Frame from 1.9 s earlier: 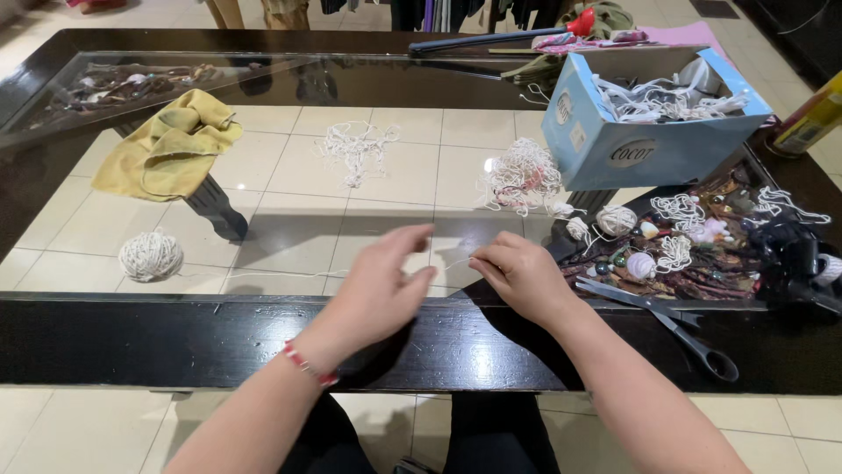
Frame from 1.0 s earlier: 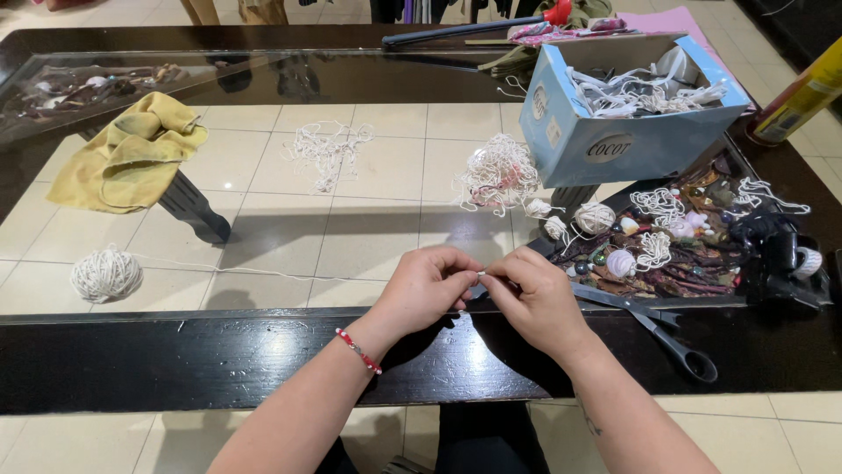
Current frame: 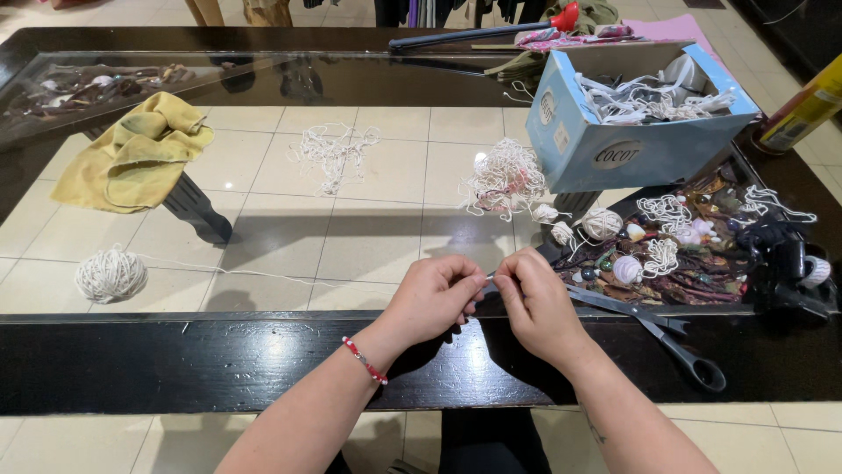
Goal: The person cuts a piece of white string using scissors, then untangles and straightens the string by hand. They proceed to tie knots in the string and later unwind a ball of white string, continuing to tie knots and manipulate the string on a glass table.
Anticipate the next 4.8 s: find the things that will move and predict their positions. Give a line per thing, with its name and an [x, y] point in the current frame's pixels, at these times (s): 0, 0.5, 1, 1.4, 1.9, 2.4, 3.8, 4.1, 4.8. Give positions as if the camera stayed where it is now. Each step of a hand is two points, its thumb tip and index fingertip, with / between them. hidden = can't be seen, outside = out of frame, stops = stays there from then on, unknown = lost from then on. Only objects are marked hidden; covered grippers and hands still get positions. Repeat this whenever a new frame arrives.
black-handled scissors: [647, 320] [630, 311] [520, 279] [499, 261] [540, 250] [510, 268] [510, 284] [524, 289] [520, 288]
left hand: [477, 279]/[486, 284] [480, 270]/[480, 279] [490, 273]/[490, 273] [457, 240]/[459, 243] [452, 238]/[460, 238] [457, 243]/[464, 248] [471, 264]/[477, 278] [492, 272]/[497, 282] [488, 274]/[492, 284]
right hand: [498, 274]/[500, 280] [650, 326]/[656, 311] [531, 300]/[540, 289] [495, 287]/[512, 253] [546, 296]/[559, 259] [525, 306]/[533, 270] [527, 325]/[532, 299] [542, 335]/[547, 308] [537, 333]/[541, 305]

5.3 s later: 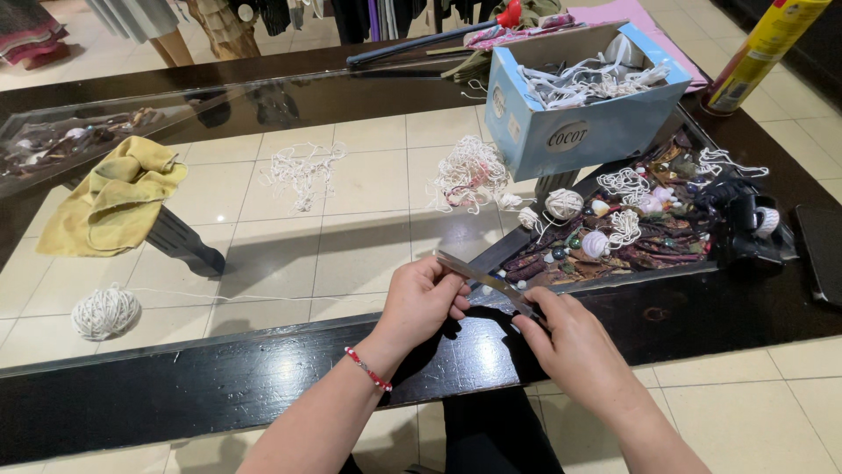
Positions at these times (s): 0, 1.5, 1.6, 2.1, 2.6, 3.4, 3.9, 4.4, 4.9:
black-handled scissors: [492, 283] [549, 283] stops
white string strand attached to ball: [303, 298] [263, 292] [272, 291] [275, 289] [247, 290] [185, 302] [190, 304] [191, 304] [95, 301]
tangled white string: [303, 171] [303, 171] [303, 171] [303, 171] [303, 171] [286, 180] [283, 120] [299, 138] [315, 156]
left hand: [459, 277]/[469, 279] [366, 254]/[375, 252] [367, 253]/[375, 251] [365, 249]/[372, 246] [369, 244]/[378, 241] [307, 272]/[315, 270] [309, 276]/[314, 266] [312, 282]/[312, 272] [322, 116]/[296, 83]
right hand: [519, 322]/[524, 296] [536, 182]/[531, 197] [611, 156]/[613, 162] [760, 117]/[756, 103] [498, 156]/[496, 152] [325, 206]/[326, 199] [296, 59]/[295, 69] unknown

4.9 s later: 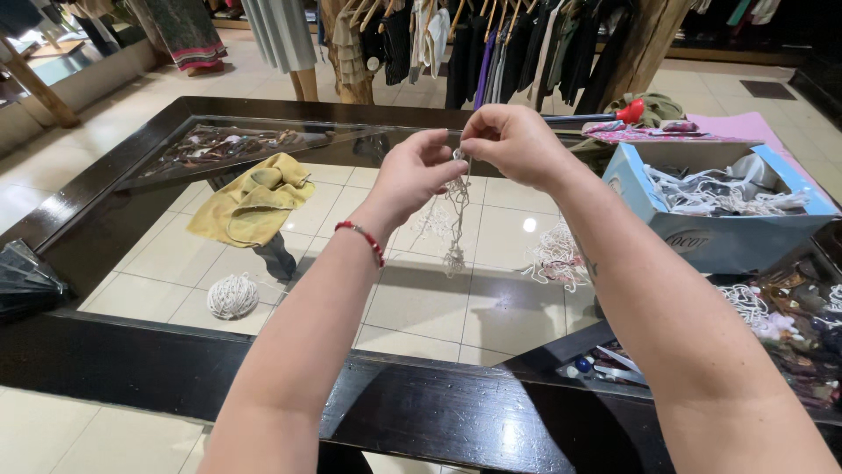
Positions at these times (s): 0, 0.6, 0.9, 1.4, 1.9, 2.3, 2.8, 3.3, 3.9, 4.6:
white string strand attached to ball: [272, 283] [368, 275] [366, 289] [361, 310] [379, 309] stops
tangled white string: [455, 204] [483, 196] [475, 216] [452, 227] [457, 237] [456, 230] [485, 180] [464, 151] [445, 171] [483, 138]
left hand: [462, 170]/[443, 139] [396, 189]/[405, 179] [419, 281]/[407, 249] [402, 249]/[425, 242] [404, 295]/[409, 238] [460, 206]/[454, 176] [418, 144]/[424, 137] [390, 164]/[381, 160] [274, 139]/[290, 155] [232, 126]/[281, 156]
right hand: [467, 148]/[464, 141] [501, 132]/[498, 133] [486, 145]/[486, 147] [466, 165]/[465, 170] [472, 173]/[470, 178] [465, 180]/[461, 169] [535, 140]/[531, 134] [615, 72]/[614, 90] [753, 50]/[749, 72] [636, 79]/[623, 91]

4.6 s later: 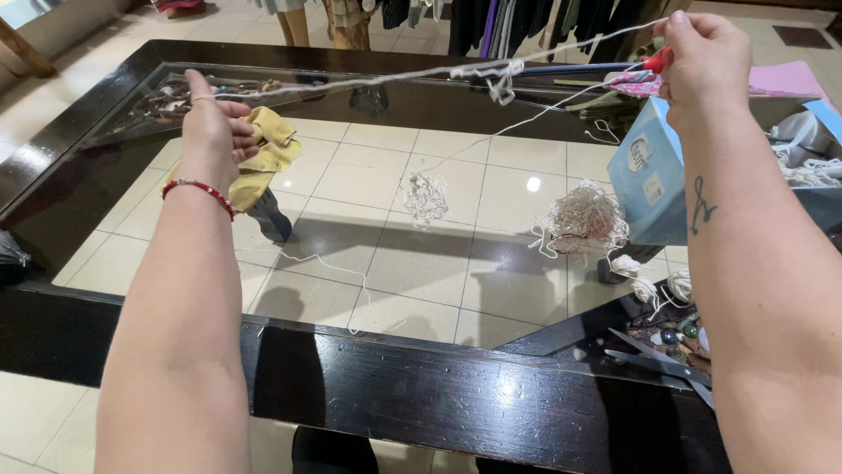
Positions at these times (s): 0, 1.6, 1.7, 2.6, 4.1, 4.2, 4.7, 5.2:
tangled white string: [487, 86] hidden [448, 215] [449, 111] [401, 139] [374, 162] [403, 182] [404, 151]
short white string scrap: hidden hidden [510, 177] [525, 205] stops
left hand: [186, 70]/[251, 108] [458, 222]/[443, 185] [427, 213]/[432, 218] [430, 95]/[420, 97] [323, 18]/[373, 82] [372, 39]/[396, 98] [409, 126]/[403, 134] [386, 121]/[384, 131]

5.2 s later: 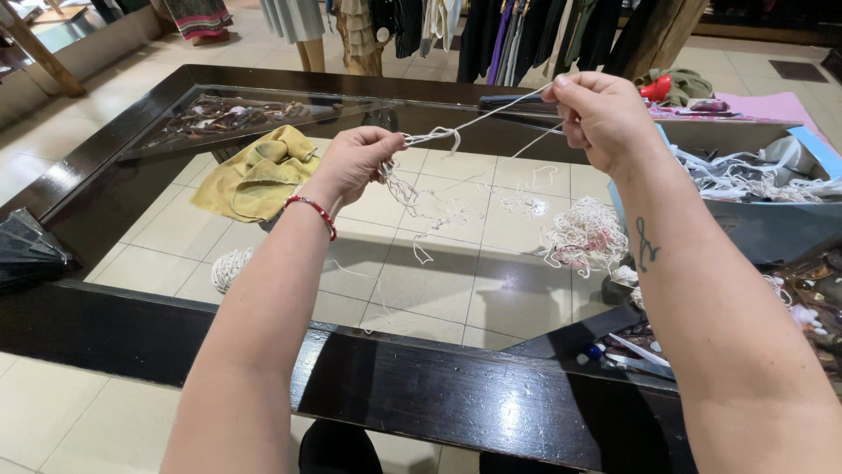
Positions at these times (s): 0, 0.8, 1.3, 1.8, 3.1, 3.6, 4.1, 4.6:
tangled white string: [421, 165] [462, 141] [505, 173] [513, 210] [475, 220] [475, 217] [471, 219] [460, 217]
left hand: [405, 138]/[403, 147] [334, 119]/[344, 141] [360, 209]/[352, 199] [512, 217]/[518, 214] [471, 200]/[484, 199] [462, 196]/[475, 202] [461, 201]/[472, 204] [445, 196]/[457, 201]
right hand: [555, 80]/[545, 98] [626, 89]/[617, 107] [629, 95]/[616, 111] [566, 123]/[557, 130] [478, 222]/[486, 219] [504, 204]/[502, 202] [473, 229]/[474, 223] [478, 230]/[479, 237]

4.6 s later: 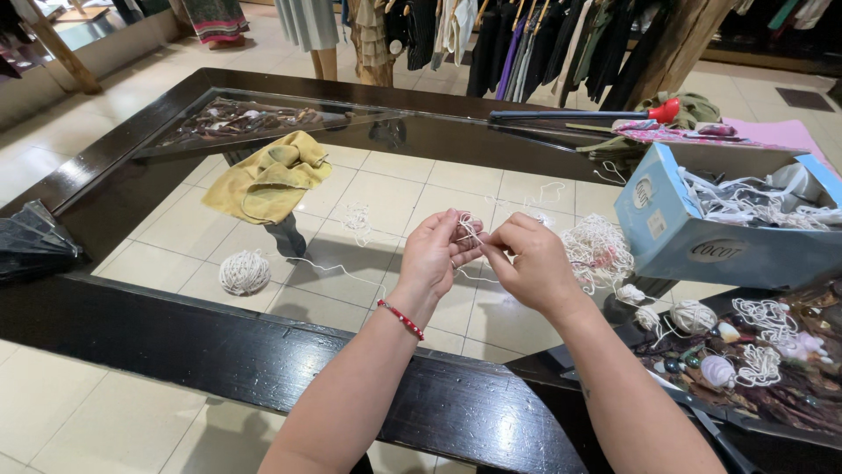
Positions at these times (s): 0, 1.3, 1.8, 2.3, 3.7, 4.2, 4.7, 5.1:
tangled white string: [468, 230] [431, 248] [460, 260] [464, 260] [413, 223] [365, 140] [479, 280] [544, 299]
left hand: [455, 209]/[466, 214] [388, 194]/[401, 201] [312, 117]/[328, 122] [377, 174]/[360, 181] [357, 172]/[362, 168] [320, 101]/[312, 98] [318, 122]/[315, 113] [402, 196]/[409, 192]
right hand: [486, 244]/[487, 251] [807, 188]/[806, 187] unknown

